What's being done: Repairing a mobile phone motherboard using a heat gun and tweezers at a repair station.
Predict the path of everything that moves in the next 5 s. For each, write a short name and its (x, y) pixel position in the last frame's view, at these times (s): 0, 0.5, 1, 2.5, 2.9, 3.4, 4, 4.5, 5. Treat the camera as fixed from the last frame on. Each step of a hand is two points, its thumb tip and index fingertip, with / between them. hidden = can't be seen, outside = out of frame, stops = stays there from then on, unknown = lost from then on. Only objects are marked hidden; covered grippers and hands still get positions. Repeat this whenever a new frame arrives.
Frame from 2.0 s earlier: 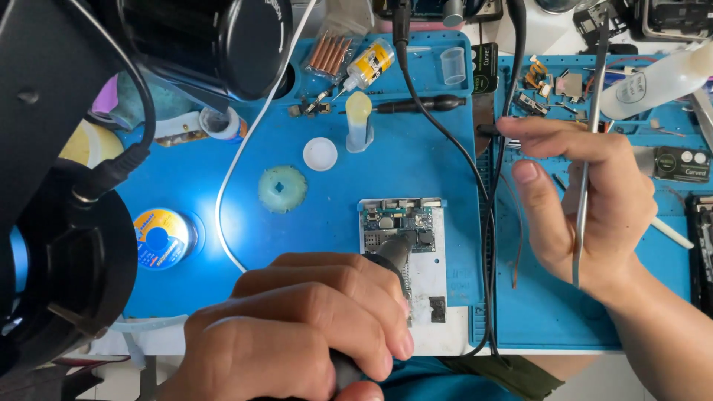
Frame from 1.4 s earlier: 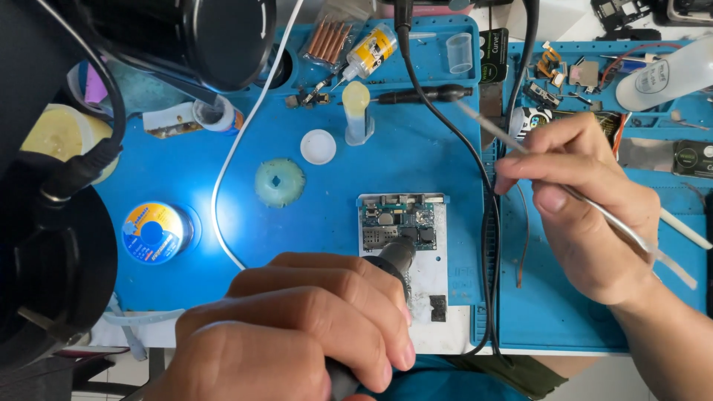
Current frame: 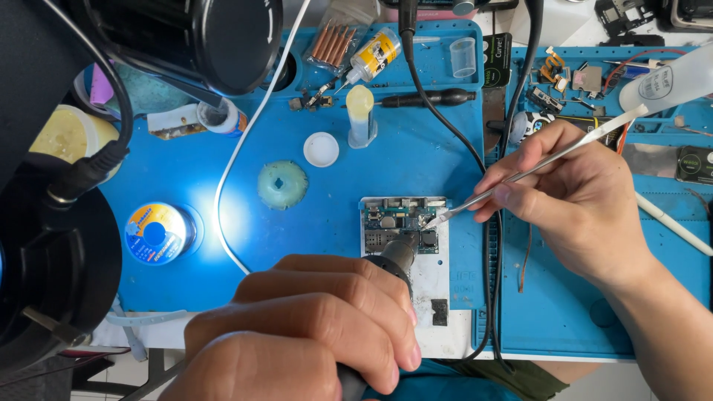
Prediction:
left hand: (348, 370)/(395, 382) (348, 360)/(391, 385) (352, 368)/(393, 383) (360, 373)/(389, 386) (371, 377)/(396, 382) (348, 377)/(386, 389) (360, 371)/(393, 380) (341, 371)/(386, 386) (346, 373)/(385, 384)
right hand: (499, 189)/(522, 174) (499, 188)/(522, 175) (500, 188)/(522, 176) (501, 189)/(523, 176) (501, 189)/(521, 176) (508, 186)/(529, 168) (501, 196)/(518, 182) (496, 198)/(511, 189) (497, 199)/(517, 186)

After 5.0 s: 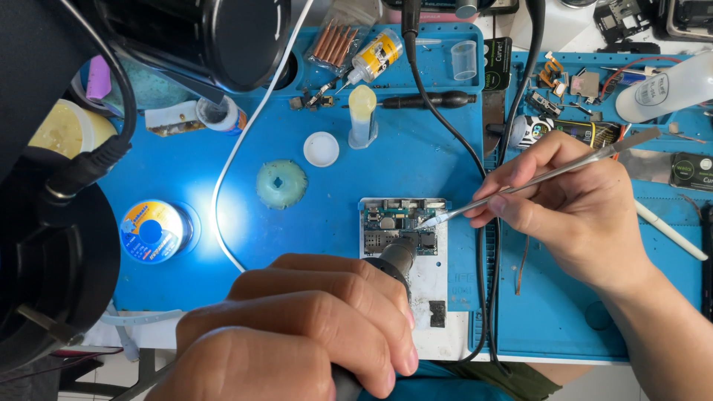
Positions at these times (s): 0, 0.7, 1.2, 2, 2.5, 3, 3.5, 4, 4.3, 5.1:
thin metal spatula tool: (539, 179) (544, 181) (545, 179) (545, 180) (545, 181) (544, 182) (552, 176) (556, 176) (552, 176) (542, 177)
left hand: (357, 371)/(391, 383) (357, 351)/(391, 383) (353, 363)/(389, 383) (359, 350)/(389, 383) (351, 343)/(389, 388) (343, 348)/(397, 386) (350, 349)/(385, 383) (348, 346)/(383, 383) (361, 360)/(387, 385) (367, 355)/(387, 381)

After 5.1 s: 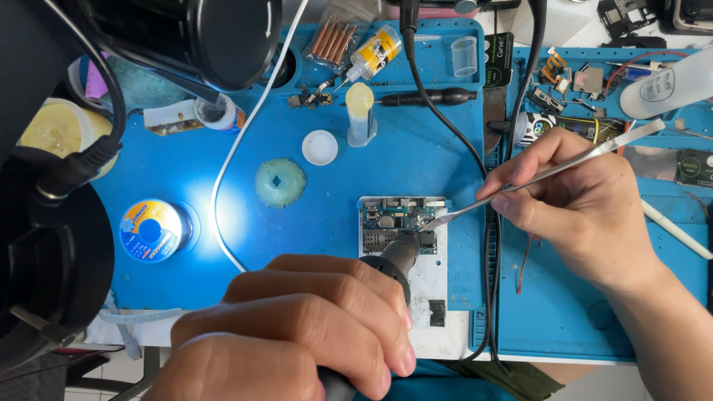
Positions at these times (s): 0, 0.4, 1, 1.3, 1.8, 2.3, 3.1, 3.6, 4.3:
thin metal spatula tool: (544, 175) (545, 175) (545, 175) (558, 171) (547, 175) (549, 176) (549, 176) (545, 176) (553, 173)
left hand: (356, 360)/(381, 384) (360, 365)/(387, 383) (353, 362)/(387, 382) (357, 366)/(385, 384) (349, 350)/(389, 381) (355, 341)/(391, 385) (347, 351)/(387, 382) stops

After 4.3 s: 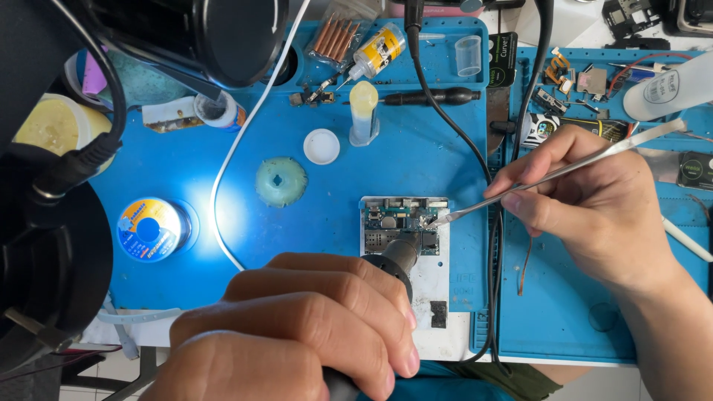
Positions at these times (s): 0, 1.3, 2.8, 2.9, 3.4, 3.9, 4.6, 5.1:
thin metal spatula tool: (557, 174) (551, 178) (546, 168) stops
left hand: (358, 361)/(390, 384) (355, 347)/(392, 382) (362, 345)/(388, 383) (362, 359)/(388, 383) (348, 337)/(394, 376) (353, 336)/(395, 380) (358, 343)/(392, 385) (366, 357)/(379, 377)
right hand: (508, 196)/(532, 184) (500, 202)/(521, 191) (503, 199)/(529, 176) (503, 198)/(528, 175) (502, 196)/(527, 174) (500, 197)/(521, 174) stops

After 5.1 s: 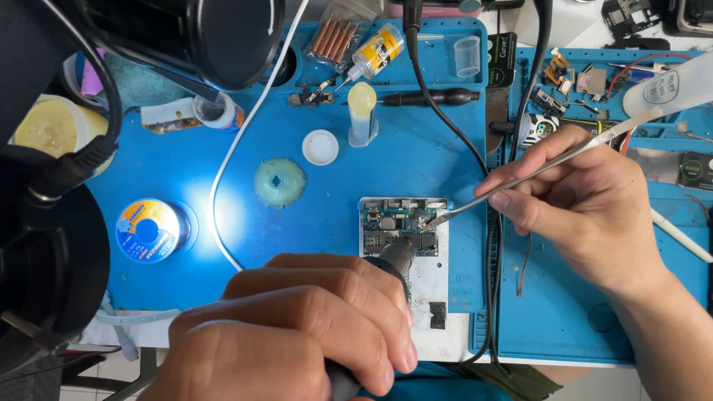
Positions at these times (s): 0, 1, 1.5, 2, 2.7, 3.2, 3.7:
left hand: (366, 362)/(380, 381) (359, 363)/(391, 379) (370, 363)/(392, 387) (355, 355)/(403, 381) (365, 356)/(392, 384) (368, 364)/(390, 387) (365, 369)/(382, 384)

